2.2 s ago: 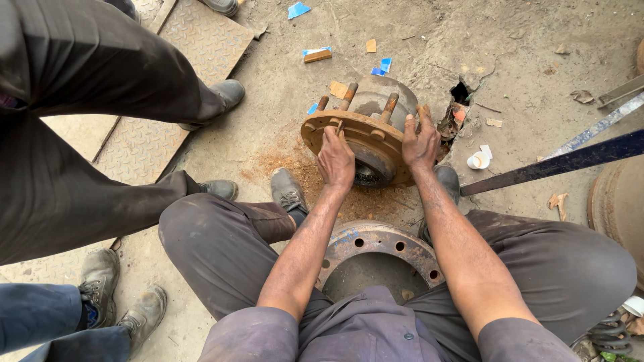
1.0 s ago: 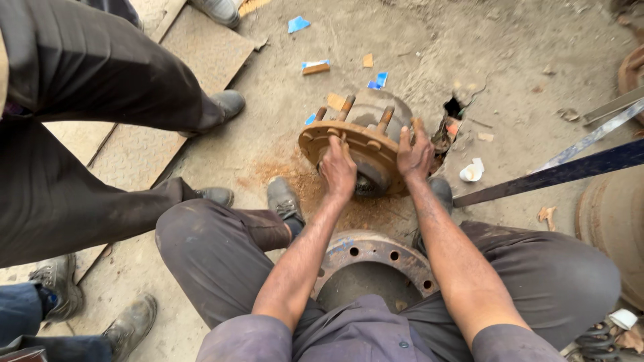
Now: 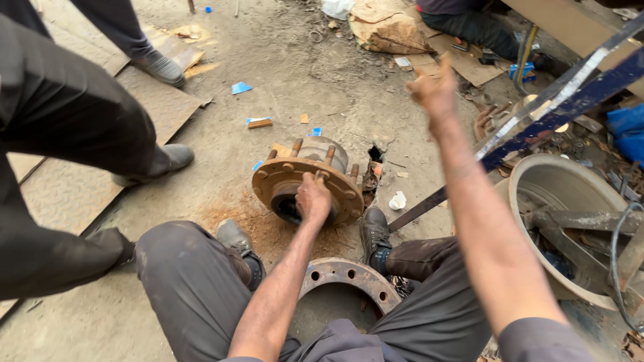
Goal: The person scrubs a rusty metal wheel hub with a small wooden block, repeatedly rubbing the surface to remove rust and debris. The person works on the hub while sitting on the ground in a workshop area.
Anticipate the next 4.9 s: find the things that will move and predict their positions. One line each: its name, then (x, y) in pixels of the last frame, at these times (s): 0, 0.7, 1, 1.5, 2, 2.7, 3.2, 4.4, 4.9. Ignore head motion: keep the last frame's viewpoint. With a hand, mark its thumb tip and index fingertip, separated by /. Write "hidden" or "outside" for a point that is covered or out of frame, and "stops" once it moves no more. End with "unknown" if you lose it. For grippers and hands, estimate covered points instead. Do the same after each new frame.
rusty wheel hub with studs: (308, 183) (297, 189) (315, 191) stops
small wooden scrubbing block: (318, 175) (345, 185) (357, 200) (344, 179) (364, 203) (357, 191) (357, 191) (357, 197) (351, 207)
left hand: (320, 180)/(315, 181) (349, 200)/(344, 187) (325, 175)/(319, 161) (325, 187)/(313, 170) (331, 191)/(310, 174) (333, 189)/(315, 165) (321, 185)/(314, 172) (314, 189)/(310, 175) (315, 188)/(310, 172)
right hand: (421, 74)/(449, 53) (347, 183)/(344, 184) (357, 189)/(362, 188) (342, 179)/(344, 178) (364, 200)/(365, 199) (358, 194)/(359, 192) (361, 190)/(361, 188) (356, 197)/(356, 195) (353, 212)/(358, 206)

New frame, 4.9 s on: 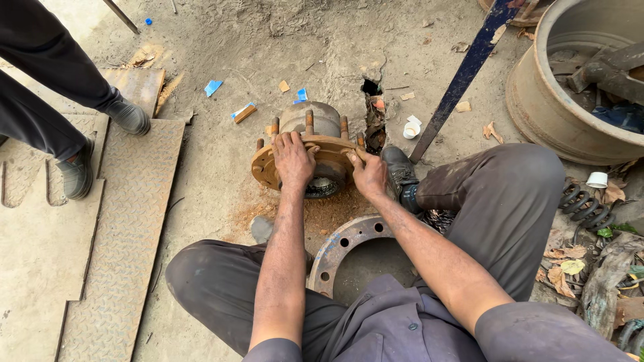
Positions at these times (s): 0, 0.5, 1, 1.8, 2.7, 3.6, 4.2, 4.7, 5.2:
small wooden scrubbing block: (352, 154) (351, 149) (354, 151) (362, 153) (366, 154) (360, 144) (364, 148) stops
left hand: (306, 151)/(294, 138) (310, 150)/(296, 138) (309, 148)/(294, 138) (315, 146)/(298, 138) (315, 146)/(298, 137) (316, 147)/(298, 139) (318, 146)/(297, 140) (314, 146)/(296, 139) (312, 148)/(297, 140)
right hand: (356, 159)/(359, 150) (350, 148)/(348, 152) (359, 153)/(351, 155) (367, 152)/(358, 154) stops

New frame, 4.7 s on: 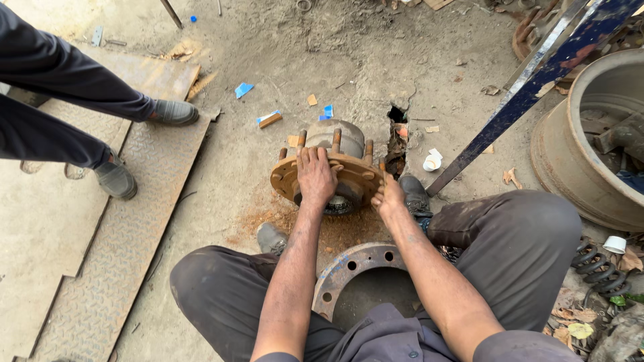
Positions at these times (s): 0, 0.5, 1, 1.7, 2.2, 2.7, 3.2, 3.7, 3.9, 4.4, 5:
small wooden scrubbing block: (383, 173) (384, 176) (383, 180) (385, 182) (372, 172) (368, 171) (362, 170) (363, 171) (380, 174) (368, 178) (365, 168)
right hand: (386, 173)/(377, 177) (387, 174)/(380, 181) (385, 175)/(378, 184) (389, 180)/(382, 190) (379, 170)/(367, 180) (374, 169)/(367, 181) (367, 169)/(359, 183) (365, 169)/(358, 180) (384, 176)/(373, 183) (372, 182)/(360, 191) (368, 175)/(359, 185)

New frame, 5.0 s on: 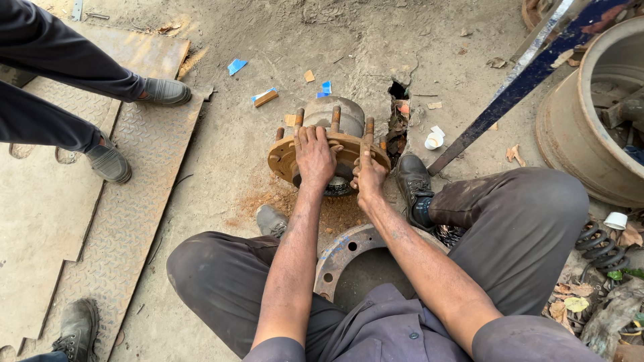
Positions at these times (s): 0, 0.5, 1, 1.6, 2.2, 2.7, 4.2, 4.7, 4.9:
small wooden scrubbing block: (363, 146) (344, 143) (346, 139) (355, 141) (359, 142) (361, 143) (361, 142) (348, 140) (378, 142)
right hand: (366, 153)/(357, 164) (348, 145)/(346, 158) (352, 141)/(350, 151) (357, 142)/(356, 154) (363, 142)/(359, 155) (363, 142)/(361, 155) (364, 142)/(363, 154) (350, 139)/(349, 149) (374, 138)/(373, 150)

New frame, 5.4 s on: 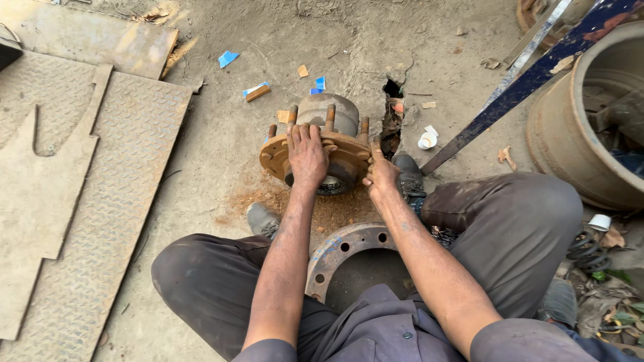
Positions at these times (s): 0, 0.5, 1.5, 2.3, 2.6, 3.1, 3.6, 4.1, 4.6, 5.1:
small wooden scrubbing block: (373, 147) (372, 147) (370, 146) (359, 141) (356, 142) (353, 141) (353, 141) (359, 140) (366, 141) (367, 143)
left hand: (328, 145)/(314, 132) (315, 147)/(307, 132) (323, 147)/(311, 136) (316, 147)/(311, 135) (320, 146)/(312, 134) (316, 146)/(313, 134) (324, 147)/(313, 134) (321, 146)/(312, 134) (326, 146)/(312, 132) (328, 147)/(313, 132)
right hand: (372, 144)/(369, 158) (361, 147)/(356, 159) (374, 146)/(376, 144) (365, 143)/(367, 141) (363, 144)/(365, 142) (359, 143)/(364, 140) (358, 143)/(360, 140) (364, 141)/(365, 139) (373, 144)/(375, 142) (374, 144)/(375, 143)

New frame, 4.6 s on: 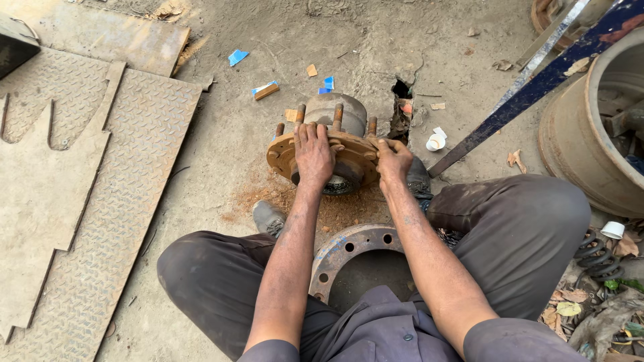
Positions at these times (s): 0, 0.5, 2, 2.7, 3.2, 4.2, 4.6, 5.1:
rusty wheel hub with studs: (329, 145) (330, 146) (319, 154) (318, 165) (311, 163) (313, 147) (309, 140) (291, 113)
small wooden scrubbing block: (373, 141) (375, 143) (371, 126) (312, 133) (345, 127) (270, 135) (315, 115) (245, 132)
left hand: (333, 144)/(320, 130) (336, 146)/(321, 130) (314, 150)/(279, 129) (311, 156)/(280, 138) (328, 127)/(342, 148) (272, 138)/(274, 136) (316, 129)/(308, 117) (245, 135)/(250, 135)
right hand: (381, 144)/(382, 143) (382, 144)/(383, 143) (359, 129)/(362, 125) (319, 128)/(321, 121) (352, 122)/(354, 118) (323, 113)/(330, 91) (324, 88)/(333, 71) (322, 80)/(329, 58)

